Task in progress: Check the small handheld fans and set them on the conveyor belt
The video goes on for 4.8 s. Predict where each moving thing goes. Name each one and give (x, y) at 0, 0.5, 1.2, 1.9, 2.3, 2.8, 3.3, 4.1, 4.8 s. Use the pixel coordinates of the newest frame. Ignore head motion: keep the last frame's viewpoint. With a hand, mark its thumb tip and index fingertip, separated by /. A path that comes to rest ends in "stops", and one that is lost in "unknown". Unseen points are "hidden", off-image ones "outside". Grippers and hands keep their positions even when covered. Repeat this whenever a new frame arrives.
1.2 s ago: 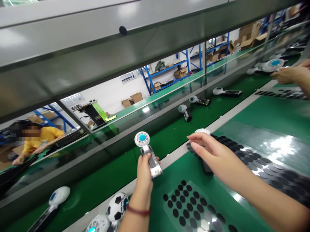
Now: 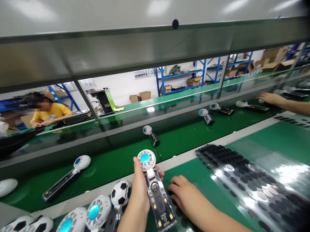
white and black handheld fan: (155, 188) (160, 190) (168, 193) (166, 191) (165, 190) (165, 188) (163, 185) (162, 133) (162, 133)
white and black handheld fan: (68, 177) (68, 177) (68, 177) (68, 177) (68, 177) (68, 177) (68, 177) (68, 177) (153, 151)
right hand: (177, 194)/(171, 196) (181, 191)/(179, 194) (179, 204)/(176, 209) (177, 204)/(171, 208) (174, 202)/(167, 206) (174, 206)/(169, 206) (165, 205)/(161, 175) (184, 174)/(180, 168) (189, 194)/(182, 180)

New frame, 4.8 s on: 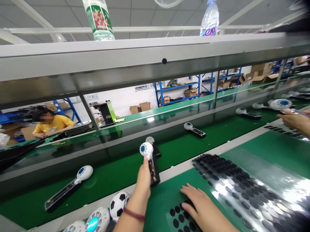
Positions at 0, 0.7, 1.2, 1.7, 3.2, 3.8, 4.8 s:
white and black handheld fan: (150, 161) (167, 175) (171, 174) (171, 170) (171, 172) (174, 175) (182, 135)
left hand: (150, 158)/(154, 166) (162, 168)/(178, 179) (164, 169)/(180, 180) (163, 169)/(181, 181) (168, 171)/(175, 172) (177, 177)/(170, 170) (157, 140)/(150, 136)
right hand: (186, 206)/(180, 192) (201, 204)/(191, 202) (203, 199)/(207, 204) unknown

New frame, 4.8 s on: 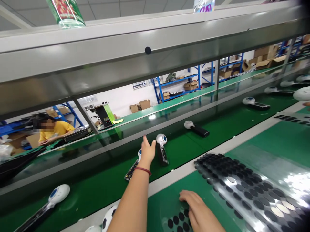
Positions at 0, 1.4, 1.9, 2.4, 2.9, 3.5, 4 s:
white and black handheld fan: (134, 168) (182, 187) (185, 189) (184, 189) (183, 189) (152, 160) (137, 155)
white and black handheld fan: (44, 209) (44, 209) (44, 209) (44, 209) (44, 209) (44, 209) (110, 178)
left hand: (154, 142)/(147, 138) (173, 180)/(180, 178) (176, 182)/(181, 177) (178, 183)/(181, 177) (178, 183)/(179, 177) (154, 159)/(154, 159) (112, 171)/(111, 174)
right hand: (191, 212)/(177, 203) (191, 187)/(193, 193) (190, 189)/(190, 194) (189, 188)/(188, 193) (189, 184)/(190, 174) (189, 202)/(187, 208) (196, 220)/(186, 225)

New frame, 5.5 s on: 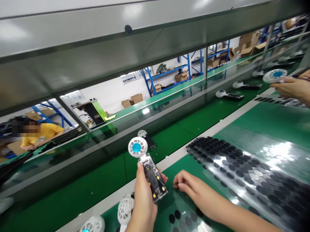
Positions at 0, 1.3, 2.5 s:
white and black handheld fan: (147, 168) (181, 192) (175, 190)
left hand: (141, 162)/(154, 166) (169, 183)/(172, 179) (176, 185)/(170, 180)
right hand: (179, 181)/(180, 187) (186, 191)/(188, 197) (187, 164)/(184, 165)

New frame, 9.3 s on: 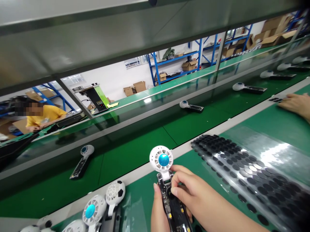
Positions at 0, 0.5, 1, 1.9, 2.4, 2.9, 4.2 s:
white and black handheld fan: (169, 188) (169, 189) (160, 192) (131, 138) stops
white and black handheld fan: (82, 161) (82, 161) (82, 161) (107, 148) (118, 146) (127, 189) (157, 197)
left hand: (158, 181)/(176, 180) (158, 184)/(174, 184) (165, 188)/(164, 180) (110, 144)/(108, 144) (120, 144)/(128, 146) (138, 176)/(140, 174) (144, 188)/(145, 177)
right hand: (173, 187)/(178, 196) (175, 192)/(175, 197) (172, 175)/(170, 170) unknown

